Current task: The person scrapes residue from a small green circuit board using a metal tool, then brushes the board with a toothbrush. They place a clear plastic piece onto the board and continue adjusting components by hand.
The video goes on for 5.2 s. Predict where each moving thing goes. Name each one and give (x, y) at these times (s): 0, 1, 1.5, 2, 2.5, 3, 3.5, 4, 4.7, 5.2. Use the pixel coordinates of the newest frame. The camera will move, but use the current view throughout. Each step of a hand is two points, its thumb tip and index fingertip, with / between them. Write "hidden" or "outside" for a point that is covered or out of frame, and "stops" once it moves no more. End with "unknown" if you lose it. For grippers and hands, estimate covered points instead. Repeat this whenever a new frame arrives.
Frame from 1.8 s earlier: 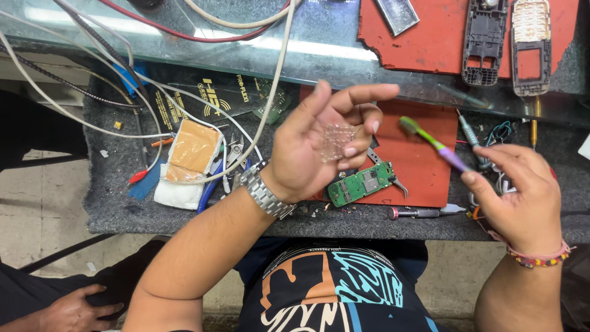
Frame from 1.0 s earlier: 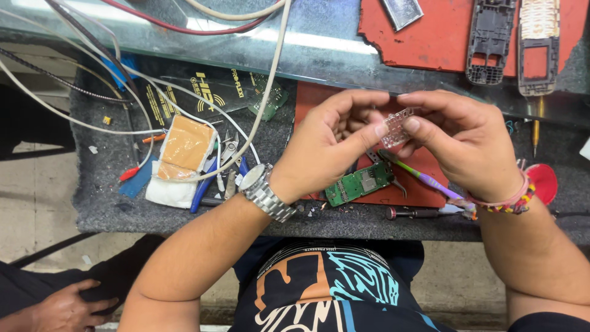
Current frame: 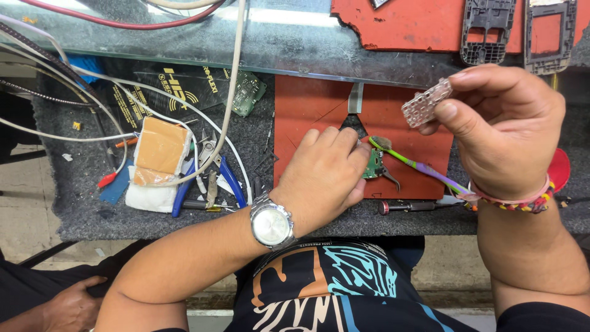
clear plastic keypad piece: (427, 102) (360, 160) (367, 153) (375, 143) (376, 135) (380, 132) (380, 136) (384, 151) (381, 159) (374, 156)
green phone circuit board with screen: (367, 166) (370, 130) (371, 122) (365, 115) (366, 110) (369, 109) (363, 120) (350, 141) (342, 150) (340, 139)
left hand: (360, 185)/(366, 147) (357, 130)/(388, 105) (365, 144)/(378, 85) (361, 145)/(376, 99) (343, 132)/(369, 86) (346, 136)/(367, 85) (364, 151)/(359, 87) (354, 159)/(355, 125) (356, 166)/(351, 136) (358, 157)/(348, 101)
right hand: (451, 106)/(460, 85) (374, 164)/(383, 144) (389, 149)/(403, 123) (389, 147)/(391, 124) (359, 154)/(388, 100) (365, 145)/(398, 108) (369, 153)/(402, 118) (383, 157)/(398, 136) (381, 167)/(396, 151) (389, 157)/(388, 149)

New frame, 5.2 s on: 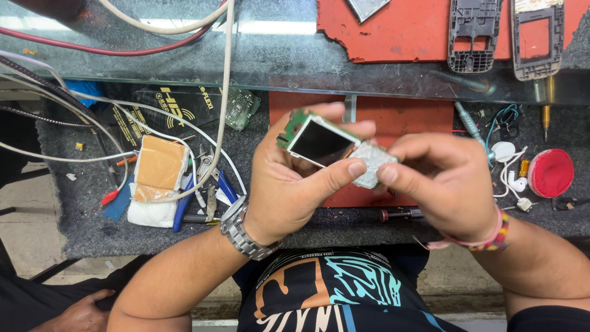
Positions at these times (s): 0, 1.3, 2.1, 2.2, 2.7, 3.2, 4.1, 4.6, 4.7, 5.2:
clear plastic keypad piece: (371, 164) (381, 163) (375, 171) (373, 168) (375, 148) (370, 149) (373, 157) stops
green phone circuit board with screen: (336, 148) (344, 155) (351, 171) (350, 168) (350, 136) (355, 117) (364, 119) stops
left hand: (353, 167)/(341, 111) (355, 177)/(330, 134) (365, 183)/(353, 160) (362, 181)/(348, 155) (357, 159)/(360, 136) (347, 161)/(361, 129) (348, 161)/(362, 121) (356, 162)/(362, 120) (356, 162)/(362, 122) (355, 164)/(360, 130)
right hand: (386, 165)/(385, 156) (391, 169)/(397, 155) (389, 174)/(395, 160) (389, 177)/(393, 158) (368, 181)/(380, 163) (375, 174)/(389, 158) (388, 194)/(402, 125) (374, 187)/(393, 133) (372, 186)/(391, 135) (387, 163)/(386, 145)

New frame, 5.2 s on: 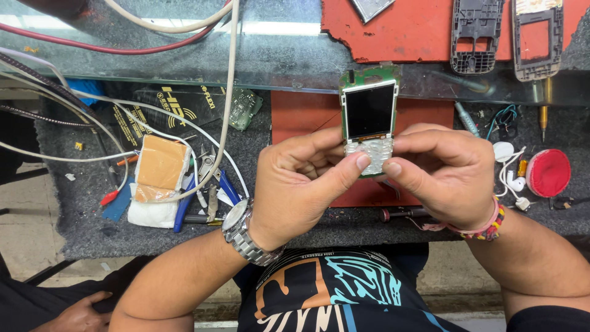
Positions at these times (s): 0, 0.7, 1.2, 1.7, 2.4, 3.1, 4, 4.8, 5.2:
clear plastic keypad piece: (372, 155) (378, 191) (377, 190) (374, 189) (364, 180) (368, 180) (362, 175) (357, 176) (365, 176)
green phone circuit board with screen: (370, 120) (387, 160) (384, 159) (381, 159) (380, 156) (384, 153) (378, 148) stops
left hand: (356, 164)/(362, 130) (379, 192)/(396, 172) (378, 191)/(396, 171) (378, 186)/(394, 172) (374, 182)/(390, 155) (379, 182)/(394, 167) (370, 176)/(379, 136) (365, 178)/(380, 142) (371, 175)/(387, 147)
right hand: (388, 163)/(387, 145) (379, 169)/(385, 126) (377, 165)/(383, 128) (403, 133)/(384, 107) (396, 142)/(384, 124) (380, 157)/(384, 113) (379, 158)/(375, 104) (368, 168)/(374, 104) (388, 163)/(380, 90)

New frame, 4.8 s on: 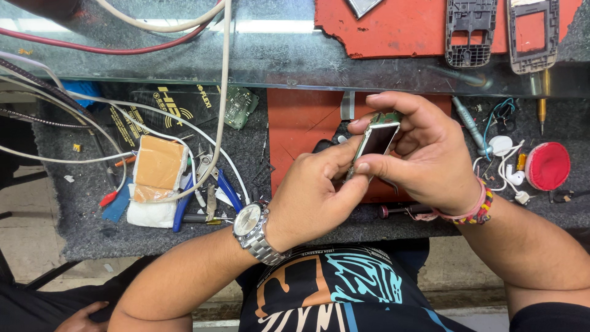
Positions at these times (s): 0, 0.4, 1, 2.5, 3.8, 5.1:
clear plastic keypad piece: (355, 172) (363, 172) (368, 178) (368, 185) (348, 176) (346, 176)
left hand: (363, 175)/(378, 138) (369, 172)/(384, 143) (371, 178)/(386, 162) (369, 181)/(389, 156) (364, 175)/(377, 131) (369, 169)/(380, 147)
right hand: (366, 165)/(371, 100) (386, 159)/(377, 86) (405, 135)/(377, 103) (364, 166)/(377, 99) (386, 139)/(375, 119) (383, 139)/(375, 130)

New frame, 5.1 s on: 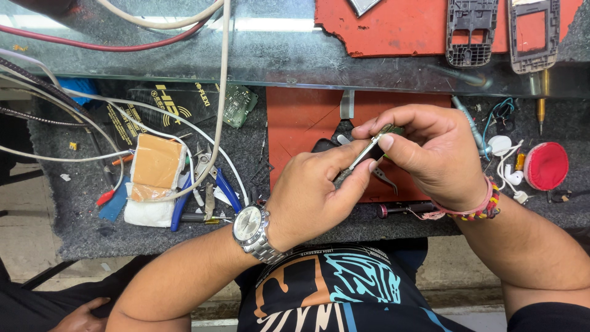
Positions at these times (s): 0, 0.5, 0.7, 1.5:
clear plastic keypad piece: (345, 175) (351, 175) (354, 174) (296, 161)
green phone circuit board with screen: (365, 153) (372, 148) (368, 148) (322, 159)
left hand: (368, 169)/(380, 147) (368, 161)/(377, 143) (365, 158)/(381, 144) (320, 161)/(314, 135)
right hand: (383, 138)/(374, 130) (394, 118)/(367, 121) (401, 112)/(371, 111) (350, 157)/(338, 139)

